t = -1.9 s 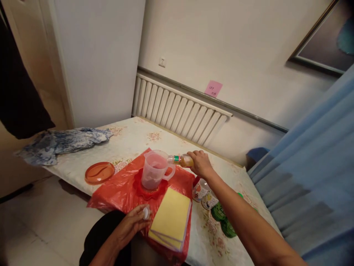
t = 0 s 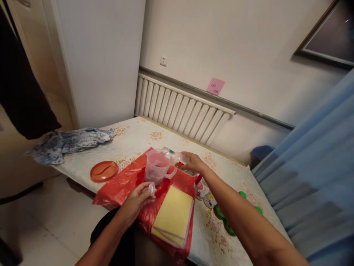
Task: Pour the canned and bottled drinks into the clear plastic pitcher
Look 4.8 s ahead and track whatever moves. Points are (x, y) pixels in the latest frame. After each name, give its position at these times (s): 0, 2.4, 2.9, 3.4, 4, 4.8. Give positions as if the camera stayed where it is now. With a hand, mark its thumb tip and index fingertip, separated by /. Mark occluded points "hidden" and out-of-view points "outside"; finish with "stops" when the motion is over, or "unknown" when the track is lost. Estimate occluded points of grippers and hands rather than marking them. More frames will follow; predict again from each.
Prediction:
clear bottle with red and green label: (178, 157) (152, 145) (153, 145) (154, 142) stops
green tea bottle: (231, 227) (231, 227) (231, 227) (231, 227) (243, 218) (216, 222)
white bottle cap: (152, 190) hidden hidden (155, 134) stops
green bottle cap: (258, 210) (258, 210) (258, 210) (258, 210) (259, 208) (221, 211)
left hand: (152, 188)/(154, 184) (157, 136)/(158, 133) (158, 139)/(159, 131) (155, 134)/(153, 129) (185, 198)/(183, 195) (214, 216)/(222, 201)

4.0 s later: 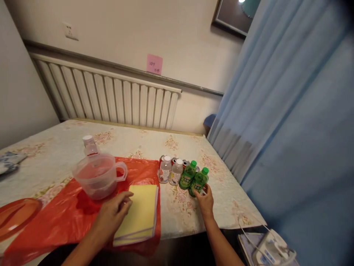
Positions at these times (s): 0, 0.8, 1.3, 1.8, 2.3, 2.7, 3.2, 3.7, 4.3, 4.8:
green tea bottle: (199, 183) (170, 205) (135, 187) (125, 156) (121, 150) (111, 147) (107, 148) (110, 152) (114, 176) (117, 200)
green bottle cap: (205, 171) (163, 197) (88, 207) (88, 236) (86, 240) (88, 241) (89, 240) (86, 230) (74, 195) (87, 202)
left hand: (132, 201)/(133, 196) (162, 203)/(167, 185) (107, 202)/(113, 195) (105, 228)/(108, 224) (102, 233)/(108, 228) (103, 233)/(106, 232) (102, 233)/(106, 230) (97, 224)/(99, 220) (81, 196)/(84, 190) (91, 203)/(97, 195)
right hand: (196, 189)/(205, 184) (170, 210)/(171, 195) (143, 192)/(137, 179) (138, 154)/(130, 146) (125, 147)/(121, 144) (111, 147)/(110, 145) (105, 149)/(105, 147) (116, 152)/(113, 148) unknown

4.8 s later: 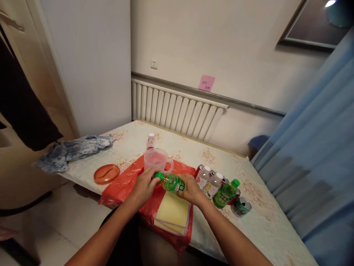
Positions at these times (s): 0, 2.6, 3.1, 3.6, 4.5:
green tea bottle: (174, 183) (143, 149) stops
green tea bottle: (225, 194) (225, 194) (224, 195) (223, 196) (185, 180)
green bottle cap: (158, 176) (144, 139) stops
green bottle cap: (236, 183) (236, 183) (231, 184) (226, 185) (158, 188)
left hand: (159, 178)/(161, 174) (151, 152)/(151, 146) (175, 206)/(175, 202) (185, 206)/(186, 201) (159, 190)/(160, 188)
right hand: (177, 191)/(174, 181) (223, 219)/(224, 215) unknown

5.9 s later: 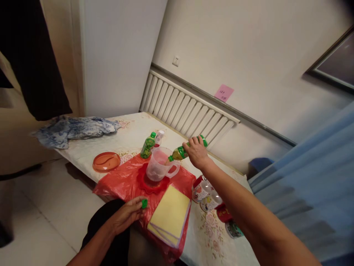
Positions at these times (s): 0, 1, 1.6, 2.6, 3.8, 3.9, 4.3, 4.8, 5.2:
green tea bottle: (187, 149) (183, 153) (183, 202) (183, 219) (138, 167) (137, 160) (141, 152) stops
green bottle cap: (144, 203) (142, 204) (168, 187) (178, 205) hidden hidden hidden hidden (146, 138)
left hand: (144, 204)/(146, 199) (141, 204)/(143, 200) (169, 192)/(170, 183) (177, 208)/(183, 202) (139, 153)/(141, 147) (139, 145)/(141, 141) (145, 139)/(147, 134) (148, 142)/(150, 135) (145, 143)/(146, 133)
right hand: (186, 151)/(185, 145) (188, 155)/(185, 149) (188, 214)/(186, 194) (186, 234)/(184, 213) (175, 216)/(176, 204) (173, 217)/(173, 206) (172, 218)/(170, 210) stops

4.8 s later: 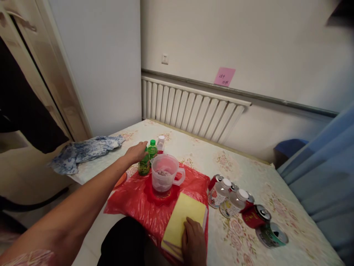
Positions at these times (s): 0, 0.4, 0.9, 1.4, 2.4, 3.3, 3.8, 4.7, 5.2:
clear bottle with yellow label: (233, 204) (233, 204) (233, 204) (233, 199) (214, 238) (196, 178) (189, 162) (185, 156) (183, 154)
white bottle cap: (243, 194) (243, 194) (243, 194) (243, 191) (215, 226) (154, 224) (154, 220) stops
left hand: (147, 152)/(148, 144) (144, 154)/(143, 143) (139, 180)/(137, 171) (164, 228)/(165, 221) (214, 235)/(222, 221) (152, 216)/(156, 218) (154, 215)/(158, 214) (152, 217)/(157, 214) (151, 217)/(156, 214)
right hand: (187, 232)/(183, 223) (188, 232)/(183, 224) (192, 231)/(190, 222) (232, 203)/(243, 203) (213, 251)/(215, 225) (203, 189)/(199, 172) (197, 169)/(191, 155) (188, 155)/(182, 152) (181, 153)/(178, 153)

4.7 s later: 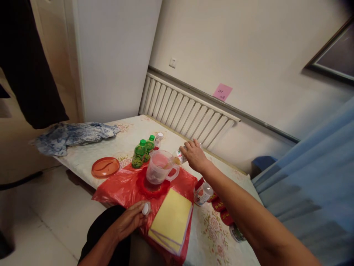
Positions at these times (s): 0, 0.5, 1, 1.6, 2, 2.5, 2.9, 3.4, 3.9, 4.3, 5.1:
clear bottle with yellow label: (183, 154) (182, 152) (181, 155) (182, 190) (180, 210) (175, 218) (144, 200) (129, 161) stops
white bottle cap: (146, 208) (145, 209) (144, 210) (158, 188) (173, 199) (167, 203) (137, 185) (133, 163) (131, 150) stops
left hand: (145, 205)/(149, 204) (145, 206)/(148, 204) (143, 206)/(147, 204) (161, 193)/(160, 183) (174, 204)/(177, 196) (169, 211)/(176, 204) (140, 189)/(144, 181) (130, 155)/(133, 146) (130, 156)/(133, 143) (128, 156)/(125, 145) (149, 214)/(150, 209)
right hand: (186, 154)/(181, 150) (181, 151)/(178, 150) (188, 157)/(181, 151) (182, 199)/(182, 183) (180, 224)/(180, 202) (174, 233)/(175, 207) (165, 233)/(166, 206) (173, 246)/(170, 228) (175, 243)/(173, 227) (194, 226)/(193, 215) (202, 188)/(210, 189)

